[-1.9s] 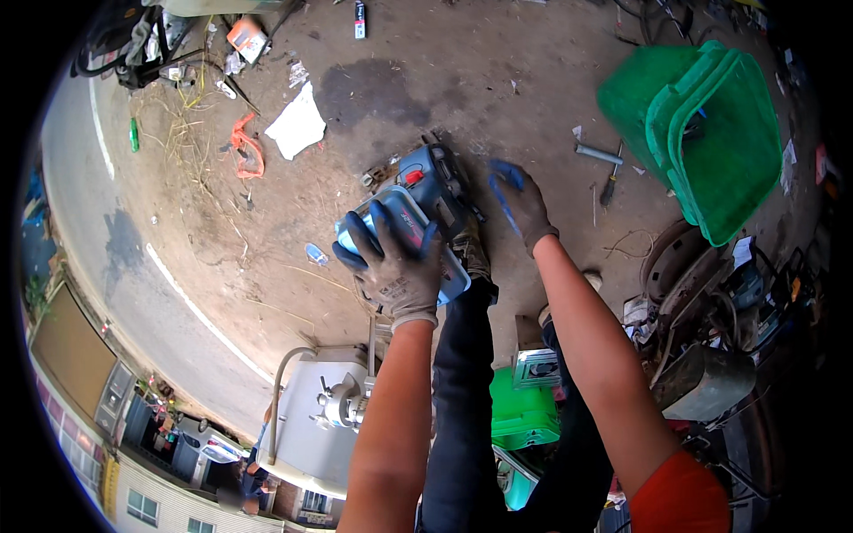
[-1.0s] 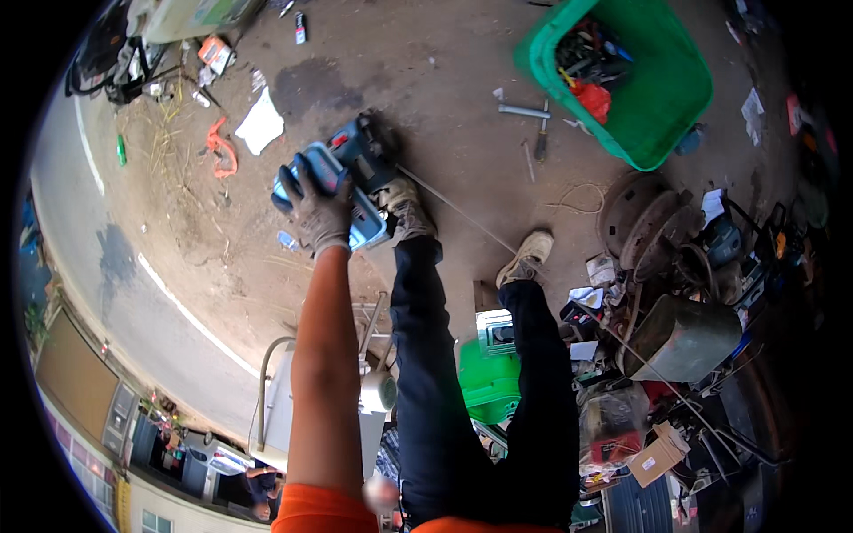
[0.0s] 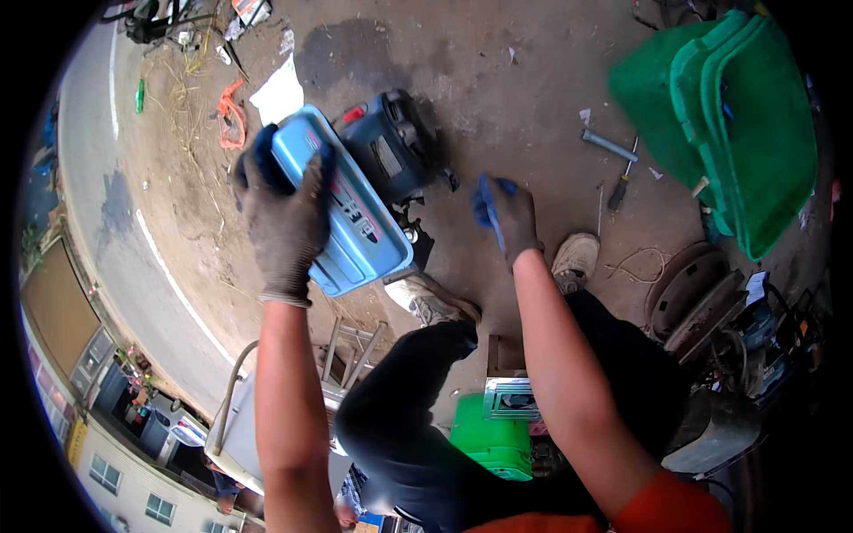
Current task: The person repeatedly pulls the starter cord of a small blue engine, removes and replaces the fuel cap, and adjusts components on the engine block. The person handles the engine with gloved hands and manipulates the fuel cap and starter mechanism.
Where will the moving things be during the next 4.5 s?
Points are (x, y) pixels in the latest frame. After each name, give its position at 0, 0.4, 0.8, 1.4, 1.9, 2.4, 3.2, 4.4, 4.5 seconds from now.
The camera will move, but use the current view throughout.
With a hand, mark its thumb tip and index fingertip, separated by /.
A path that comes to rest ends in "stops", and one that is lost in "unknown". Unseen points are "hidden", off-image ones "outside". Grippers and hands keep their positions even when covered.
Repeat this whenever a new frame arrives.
small engine with blue fuel tank: (363, 187) (362, 193) (362, 175) (364, 174) (369, 168) (363, 165) (356, 170) (358, 184) (359, 184)
left hand: (325, 153)/(271, 130) (313, 145)/(263, 121) (315, 121)/(257, 105) (313, 114)/(263, 102) (308, 114)/(260, 101) (299, 106)/(261, 94) (298, 110)/(254, 97) (266, 186)/(264, 134) (267, 187)/(266, 136)
right hand: (484, 177)/(475, 188) (471, 139)/(460, 150) (475, 161)/(467, 167) (466, 188)/(461, 196) (458, 196)/(456, 199) (440, 198)/(444, 194) (440, 209)/(443, 202) (412, 197)/(420, 203) (413, 196)/(420, 202)

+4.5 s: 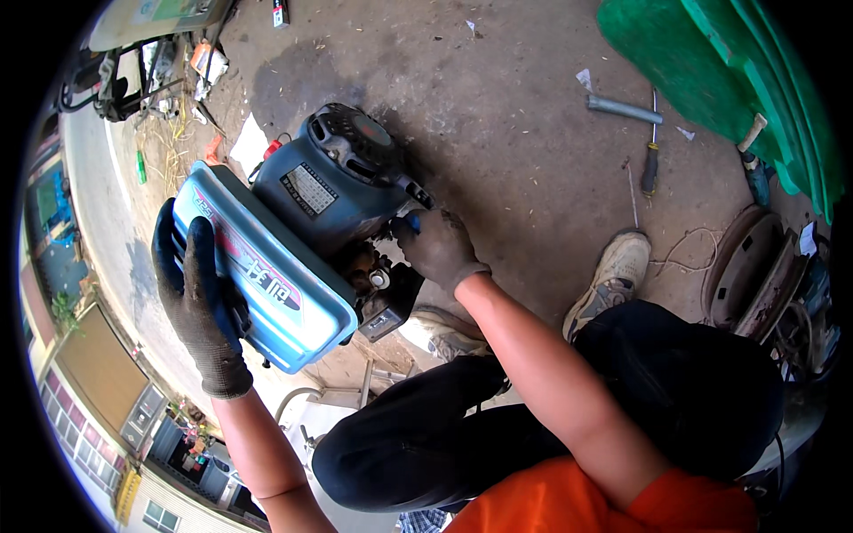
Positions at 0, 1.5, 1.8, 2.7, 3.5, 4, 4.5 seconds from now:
small engine with blue fuel tank: (304, 233) (280, 216) (273, 206) (280, 229) (285, 225) (295, 248) (284, 319)
black starter cord handle: (417, 193) (410, 200) (413, 182) hidden (343, 207) stops
left hand: (202, 260)/(183, 206) (290, 231)/(199, 220) (288, 219)/(197, 212) (281, 218)/(197, 207) (245, 203)/(196, 205) (210, 184)/(215, 195) (158, 210)/(181, 190)
right hand: (396, 228)/(409, 232) (417, 207)/(419, 198) (425, 193)/(428, 178) unknown

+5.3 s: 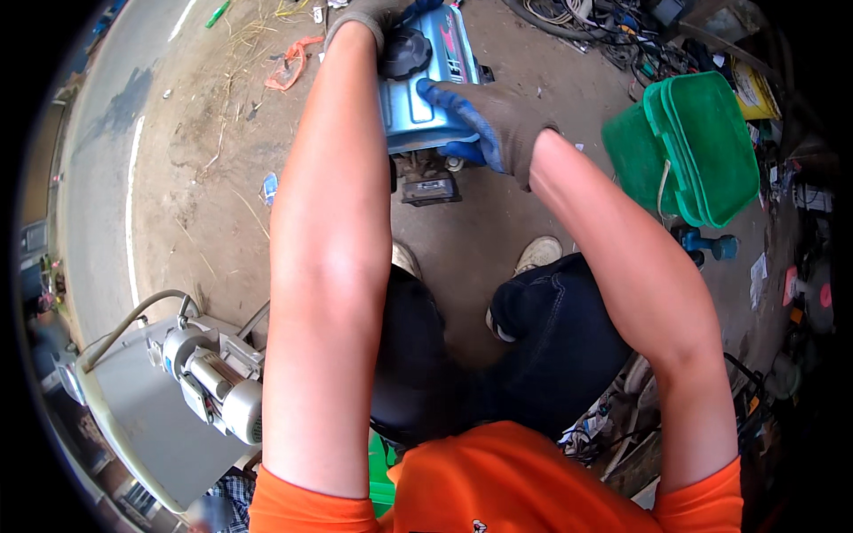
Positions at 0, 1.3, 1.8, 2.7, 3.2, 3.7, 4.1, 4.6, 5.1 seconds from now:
small engine with blue fuel tank: (426, 93) (431, 111) (426, 116) (422, 112) (430, 117) (421, 116) (415, 109) (435, 105) (422, 105)
left hand: (425, 11)/outside (420, 18)/(402, 6) (408, 18)/(404, 5) (390, 20)/(408, 10) (407, 3)/outside (388, 17)/(389, 13) (394, 25)/(401, 21) (462, 29)/(419, 28) (442, 61)/(395, 23)
right hand: (423, 84)/(427, 98) (425, 86)/(437, 98) (419, 107)/(433, 114) (424, 83)/(433, 98) (448, 70)/(442, 88) (427, 77)/(444, 93) (412, 100)/(432, 112) (408, 127)/(420, 136) (443, 68)/(447, 71)

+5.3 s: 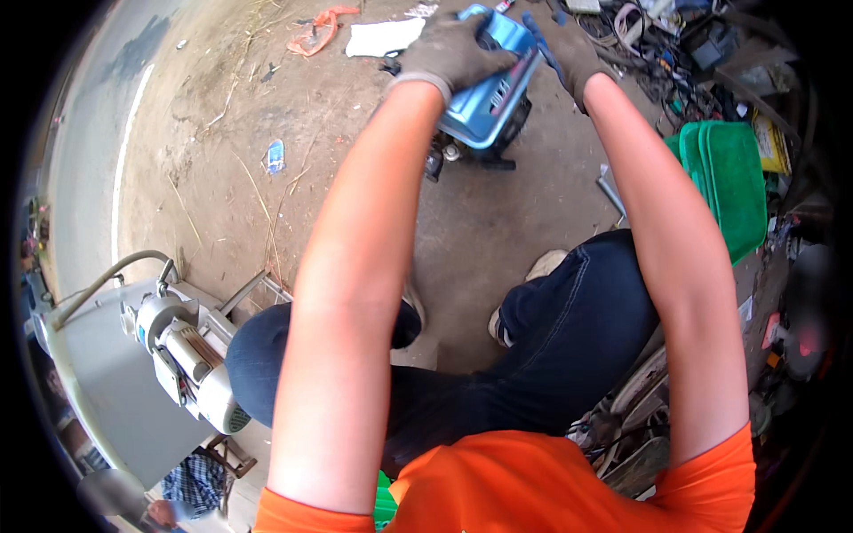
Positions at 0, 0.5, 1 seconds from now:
small engine with blue fuel tank: (482, 93) (479, 88) (470, 82)
left hand: (512, 60)/(477, 11) (511, 101)/(454, 64) (485, 105)/(437, 106)
right hand: (527, 20)/(537, 17) (535, 21)/(535, 9) (535, 5)/(537, 4)

